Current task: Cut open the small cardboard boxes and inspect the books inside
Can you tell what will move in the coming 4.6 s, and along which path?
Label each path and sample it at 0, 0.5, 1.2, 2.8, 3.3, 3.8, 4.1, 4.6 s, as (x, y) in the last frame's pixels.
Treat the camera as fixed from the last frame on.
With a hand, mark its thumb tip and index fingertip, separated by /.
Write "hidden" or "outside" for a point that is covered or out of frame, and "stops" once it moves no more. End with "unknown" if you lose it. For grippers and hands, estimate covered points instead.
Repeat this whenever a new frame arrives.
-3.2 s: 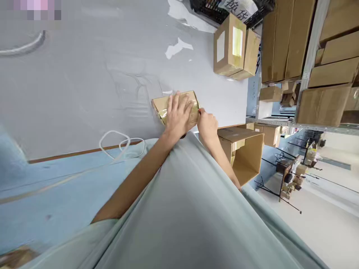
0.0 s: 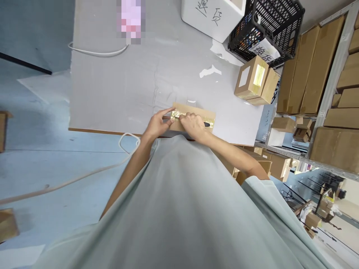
red and black utility knife: (194, 120) (226, 129) (215, 126) (212, 117) (185, 121) (182, 122) (181, 123) (178, 125)
left hand: (177, 119)/(176, 108) (175, 119)/(173, 109) (172, 118)/(172, 108) (177, 105)/(179, 102) stops
right hand: (187, 119)/(184, 120) (223, 127)/(218, 126) (215, 128)/(211, 125) (208, 119)/(210, 113) (180, 121)/(184, 114) (178, 122)/(181, 119) (178, 124)/(180, 124) (182, 131)/(180, 131)

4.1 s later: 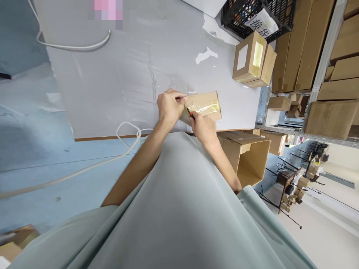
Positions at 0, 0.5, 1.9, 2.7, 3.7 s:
red and black utility knife: (192, 116) (189, 118) (218, 109) (219, 110) (224, 113)
left hand: (184, 98)/(188, 98) (184, 100)/(188, 98) (214, 109)/(216, 103) (219, 117)/(221, 104) (216, 124)/(220, 107)
right hand: (190, 117)/(190, 116) (194, 124)/(191, 124) (219, 111)/(218, 104) (220, 114)/(219, 110) (225, 114)/(224, 108)

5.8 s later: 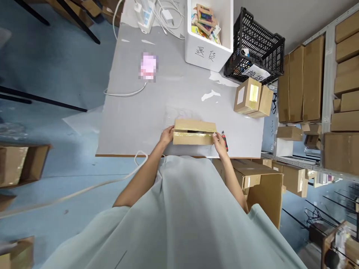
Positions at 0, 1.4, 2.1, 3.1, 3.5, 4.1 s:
small taped cardboard box: (194, 133) (195, 137) (191, 136) (195, 141) stops
blue illustrated children's book: hidden hidden hidden (207, 126) (208, 129) (240, 134)
left hand: (175, 127)/(178, 127) (180, 150)/(181, 139) (195, 136)/(196, 134) (196, 126)/(190, 133) (194, 127)/(192, 135) (192, 131)/(199, 133)
right hand: (214, 133)/(214, 132) (206, 139)/(211, 121) (201, 144)/(209, 125) (211, 132)/(211, 127) (210, 133)/(211, 131) (248, 140)/(248, 140)

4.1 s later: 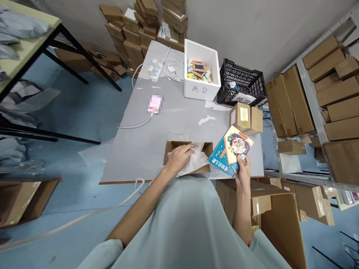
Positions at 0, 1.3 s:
blue illustrated children's book: (231, 151) (207, 150)
translucent white wrapping sleeve: (192, 160) (172, 161)
left hand: (188, 153)/(194, 154) (201, 153)/(203, 144)
right hand: (238, 155)/(240, 155) (206, 157)/(206, 154)

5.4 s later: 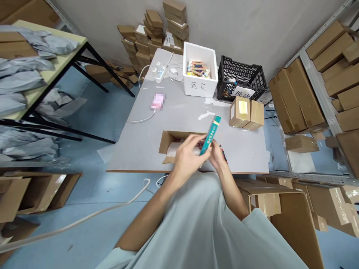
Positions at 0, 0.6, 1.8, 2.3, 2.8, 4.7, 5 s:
small taped cardboard box: (181, 148) (181, 148) (181, 148) (181, 148) (181, 148) (70, 185) outside
blue illustrated children's book: (210, 136) (196, 144) (196, 133) (199, 121) (231, 86) hidden hidden
translucent white wrapping sleeve: (174, 149) (174, 149) (174, 149) (174, 149) (174, 149) (25, 198) outside
left hand: (208, 147)/(208, 137) (187, 144)/(185, 140) (183, 128)/(185, 126) (192, 127)/(189, 123) (226, 93)/(223, 89) (49, 194)/(57, 205) outside

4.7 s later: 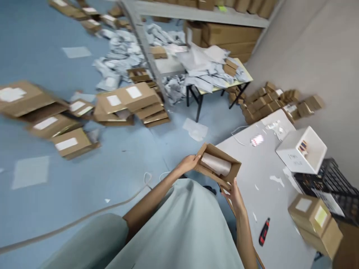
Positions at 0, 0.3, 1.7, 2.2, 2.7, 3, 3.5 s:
small taped cardboard box: (217, 166) (185, 145) (57, 84) (84, 87) (84, 87) hidden hidden
translucent white wrapping sleeve: (216, 164) (186, 140) hidden hidden hidden hidden hidden
left hand: (201, 156)/(197, 164) (157, 138)/(159, 147) outside/(22, 81) (41, 92)/(56, 94) (90, 91)/(92, 94) (141, 137)/(142, 137) (197, 219)/(196, 213)
right hand: (234, 177)/(224, 178) (200, 145)/(195, 149) (64, 70)/(71, 76) unknown

